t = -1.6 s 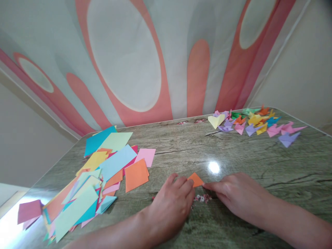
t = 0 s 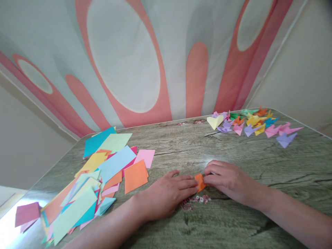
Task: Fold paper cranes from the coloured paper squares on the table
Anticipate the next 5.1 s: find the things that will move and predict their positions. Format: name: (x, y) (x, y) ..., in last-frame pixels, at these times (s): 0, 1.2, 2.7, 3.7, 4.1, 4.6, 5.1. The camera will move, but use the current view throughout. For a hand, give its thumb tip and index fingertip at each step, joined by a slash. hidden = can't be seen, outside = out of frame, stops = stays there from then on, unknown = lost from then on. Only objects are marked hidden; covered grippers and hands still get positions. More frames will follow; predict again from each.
left hand: (185, 199)/(204, 191) (194, 202)/(207, 194) (190, 203)/(206, 190) (191, 199)/(206, 192) stops
right hand: (208, 182)/(206, 187) (201, 177)/(206, 182) (205, 179)/(203, 181) (207, 179)/(205, 185) (211, 183)/(207, 187) (211, 190)/(206, 196) (211, 195)/(203, 202)

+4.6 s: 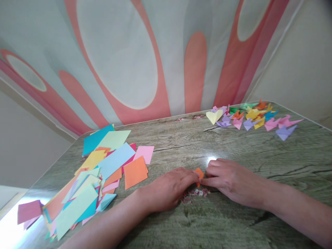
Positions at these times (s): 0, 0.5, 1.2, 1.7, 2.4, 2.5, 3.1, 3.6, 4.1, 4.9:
left hand: (190, 191)/(204, 185) (189, 192)/(205, 187) (188, 195)/(204, 189) (188, 196)/(203, 188) (187, 197)/(203, 190) (187, 197)/(203, 190) (186, 198)/(203, 193) (185, 181)/(197, 182) (189, 180)/(198, 176) (193, 178)/(198, 177)
right hand: (209, 183)/(205, 189) (210, 189)/(201, 195) (212, 176)/(205, 181) (207, 183)/(199, 185) (214, 174)/(203, 177) (212, 175)/(201, 176) (219, 174)/(201, 175) (212, 170)/(201, 170) (207, 172)/(200, 172) (204, 177)/(196, 176)

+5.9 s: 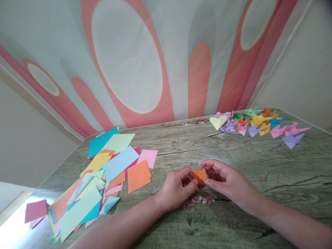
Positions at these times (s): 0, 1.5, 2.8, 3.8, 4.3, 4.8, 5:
folded orange origami paper: (200, 176) (200, 179) (200, 180) (200, 177) (198, 174) (192, 168) (191, 175)
left hand: (196, 182)/(197, 186) (203, 185)/(199, 172) (199, 179)/(194, 185) (198, 178)/(195, 177) (194, 175)/(194, 176) (188, 171)/(185, 171) (185, 174)/(185, 163)
right hand: (205, 180)/(199, 166) (201, 183)/(200, 184) (201, 183)/(208, 189) (201, 182)/(213, 191) (205, 177)/(202, 177) (201, 170)/(197, 162) (198, 177)/(192, 169)

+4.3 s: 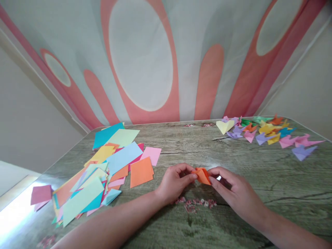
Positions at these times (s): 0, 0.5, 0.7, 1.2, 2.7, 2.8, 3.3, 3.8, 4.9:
folded orange origami paper: (202, 176) (197, 169) (195, 176) (197, 184) (196, 182) (196, 181) (196, 179) stops
left hand: (198, 176)/(197, 177) (193, 171)/(188, 171) (189, 175)/(189, 164) (192, 180)/(191, 181) (192, 178)/(193, 177) (193, 181)/(194, 176) (192, 180)/(194, 174) (193, 181)/(194, 178) (190, 179)/(190, 173)
right hand: (210, 179)/(206, 180) (206, 171)/(202, 163) (202, 178)/(195, 170) (203, 184)/(203, 185) (202, 178)/(200, 179) (202, 177)/(200, 178) (202, 180)/(196, 174) (201, 180)/(196, 180) (205, 177)/(198, 180)

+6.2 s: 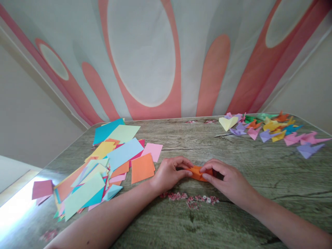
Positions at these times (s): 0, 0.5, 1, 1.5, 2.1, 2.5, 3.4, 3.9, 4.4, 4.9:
folded orange origami paper: (198, 174) (202, 177) (200, 175) (202, 178) (202, 177) (202, 177) (198, 162) (194, 173) (194, 173) (199, 173)
left hand: (193, 174)/(193, 168) (198, 177)/(196, 171) (195, 173)/(194, 172) (198, 174)/(195, 174) (198, 173)/(197, 174) (196, 171)/(197, 172) (196, 169)/(195, 174) (188, 173)/(186, 179) (194, 185)/(194, 190) (191, 187)/(197, 184)
right hand: (205, 174)/(201, 174) (200, 176)/(198, 172) (203, 172)/(200, 171) (201, 175)/(199, 173) (201, 175)/(200, 174) (202, 174)/(200, 172) (211, 168)/(203, 163) (203, 177)/(197, 177) (200, 180)/(198, 181) (210, 174)/(199, 169)

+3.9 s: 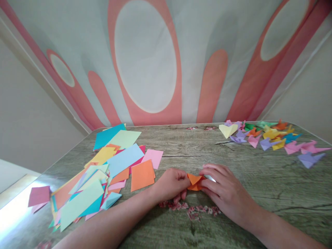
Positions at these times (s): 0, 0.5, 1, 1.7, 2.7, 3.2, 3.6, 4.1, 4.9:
folded orange origami paper: (195, 182) (195, 182) (201, 181) (197, 181) (201, 191) stops
left hand: (189, 181)/(188, 188) (195, 195)/(196, 200) (192, 197)/(198, 193) (183, 210)/(195, 201) (187, 214)/(199, 214) (187, 226)/(202, 226) (181, 225)/(199, 227) (192, 226)/(207, 222) (192, 209)/(207, 213)
right hand: (205, 186)/(199, 185) (202, 189)/(200, 191) (212, 183)/(201, 177) (208, 193)/(198, 192) (215, 200)/(211, 202) (214, 197)/(212, 201) (215, 198)/(212, 201) (213, 196)/(213, 200) (211, 194)/(214, 199)

